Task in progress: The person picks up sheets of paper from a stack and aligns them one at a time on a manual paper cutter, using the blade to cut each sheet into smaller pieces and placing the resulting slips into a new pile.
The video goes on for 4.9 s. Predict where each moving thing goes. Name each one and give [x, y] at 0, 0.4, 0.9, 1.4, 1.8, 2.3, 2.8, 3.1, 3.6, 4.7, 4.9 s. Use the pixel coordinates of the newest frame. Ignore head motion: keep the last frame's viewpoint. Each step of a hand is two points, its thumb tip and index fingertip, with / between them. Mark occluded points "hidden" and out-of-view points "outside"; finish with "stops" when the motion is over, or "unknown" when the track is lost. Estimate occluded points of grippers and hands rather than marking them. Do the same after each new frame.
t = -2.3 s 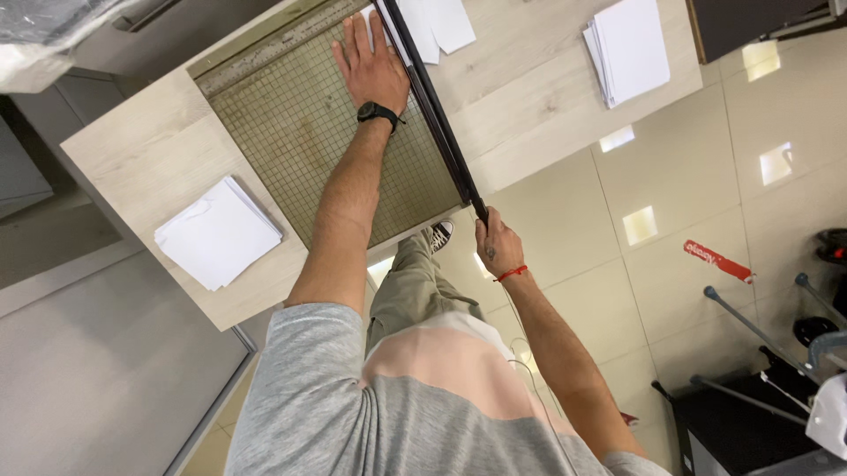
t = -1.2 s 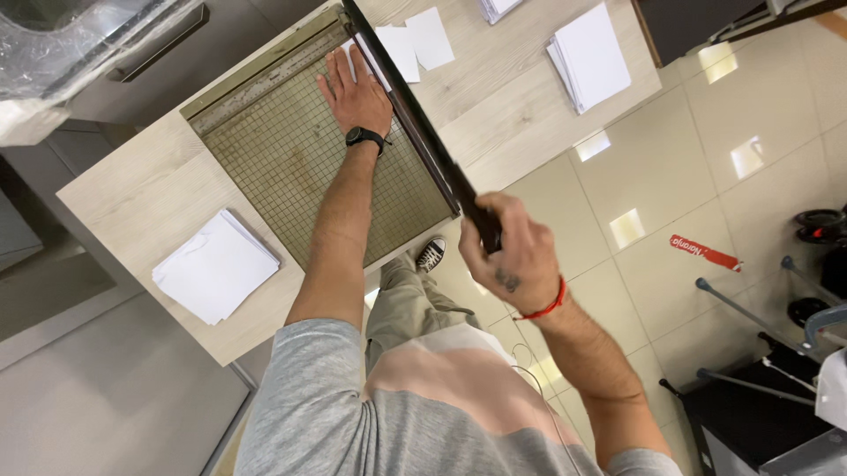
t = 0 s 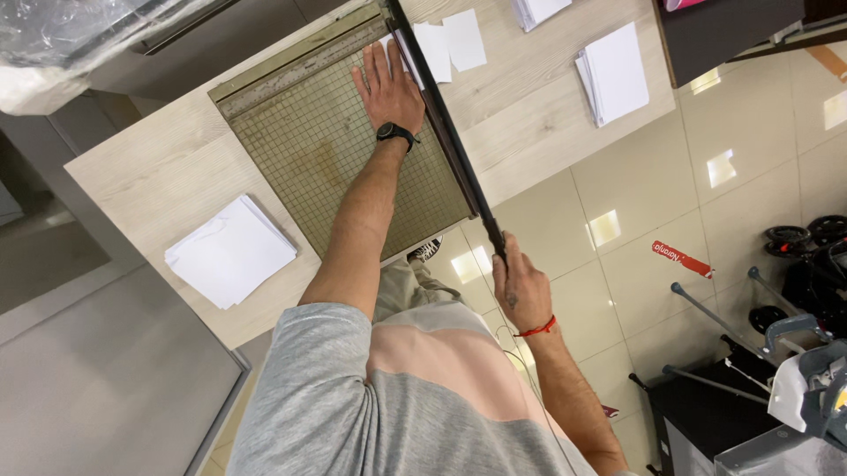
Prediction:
black paper cutter blade arm: [446, 122] [446, 128] [444, 131] [450, 126] [449, 132] [447, 129] [443, 126] [455, 116] outside outside outside
small white paper sheets: [398, 58] [400, 60] [401, 63] [402, 59] [400, 62] [400, 64] [397, 60] [395, 54] [381, 44] [388, 47] [400, 49]
left hand: [407, 72]/[391, 40] [409, 75]/[392, 41] [407, 76]/[392, 43] [407, 75]/[392, 41] [405, 75]/[391, 42] [404, 77]/[390, 44] [406, 72]/[390, 41] [403, 71]/[387, 38] [397, 58]/[380, 20] [403, 55]/[391, 18] [409, 59]/[397, 23]
right hand: [495, 258]/[504, 233] [489, 260]/[499, 235] [487, 252]/[488, 233] [500, 247]/[499, 233] [495, 244]/[496, 230] [490, 238]/[490, 227] [496, 256]/[496, 237] [497, 225]/[517, 201] outside [446, 67]/[449, 82] [447, 72]/[440, 87]

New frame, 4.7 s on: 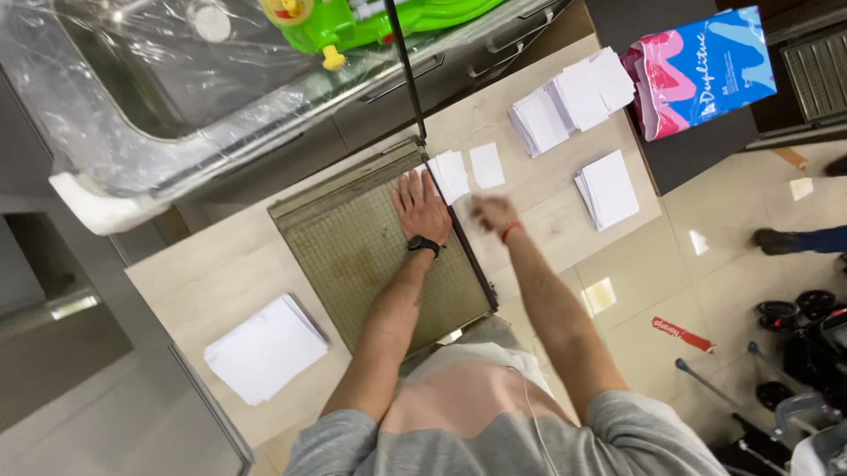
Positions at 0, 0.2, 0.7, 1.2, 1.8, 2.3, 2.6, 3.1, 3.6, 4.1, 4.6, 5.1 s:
bunch of small white paper slips: [451, 175] [451, 175] [451, 182] [445, 177] [467, 172] [455, 169] [457, 169] [478, 170] [481, 164] [487, 171] [490, 174] [514, 201]
left hand: [435, 189]/[426, 163] [440, 192]/[431, 166] [433, 199]/[423, 172] [430, 199]/[419, 172] [422, 197]/[413, 170] [424, 197]/[416, 168] [429, 209]/[417, 171] [444, 208]/[422, 172] [481, 201]/[479, 165] [493, 216]/[483, 164] [486, 209]/[477, 160] [503, 199]/[502, 197]
right hand: [467, 191]/[468, 201] [466, 192]/[459, 204] [453, 191]/[463, 197] [450, 188]/[468, 192] [470, 178]/[486, 187] [465, 185]/[467, 177] [434, 190]/[436, 186] [495, 172]/[507, 160] [487, 172]/[508, 151] [481, 188]/[494, 165] [482, 193]/[491, 177] [520, 201]/[515, 195]

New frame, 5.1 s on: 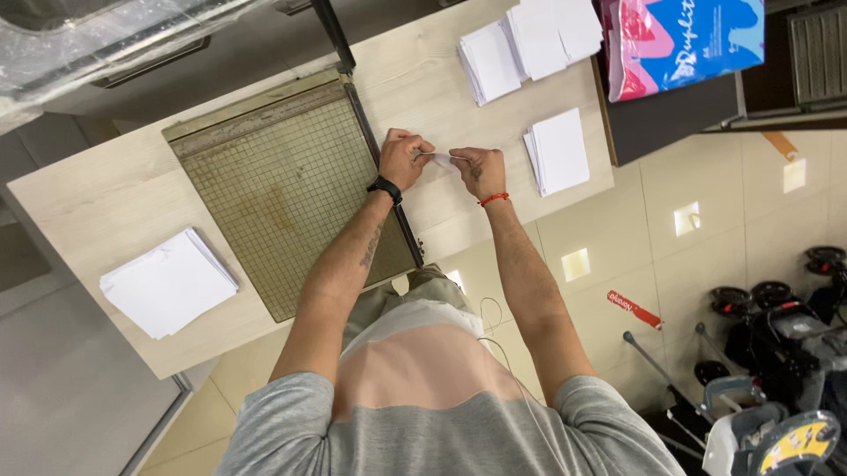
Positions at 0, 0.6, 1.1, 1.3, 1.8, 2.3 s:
bunch of small white paper slips: [442, 159] [466, 171] [479, 163] [488, 147] [482, 114] [491, 64]
left hand: [434, 155]/[433, 153] [455, 165]/[469, 162] [469, 159]/[468, 145] [480, 156]/[467, 146] [478, 119]/[469, 119] [492, 70]/[471, 82]
right hand: [454, 159]/[448, 153] [480, 171]/[470, 162] [490, 164]/[487, 157] [490, 156]/[495, 147] [513, 137]/[506, 136] [560, 163]/[554, 162]

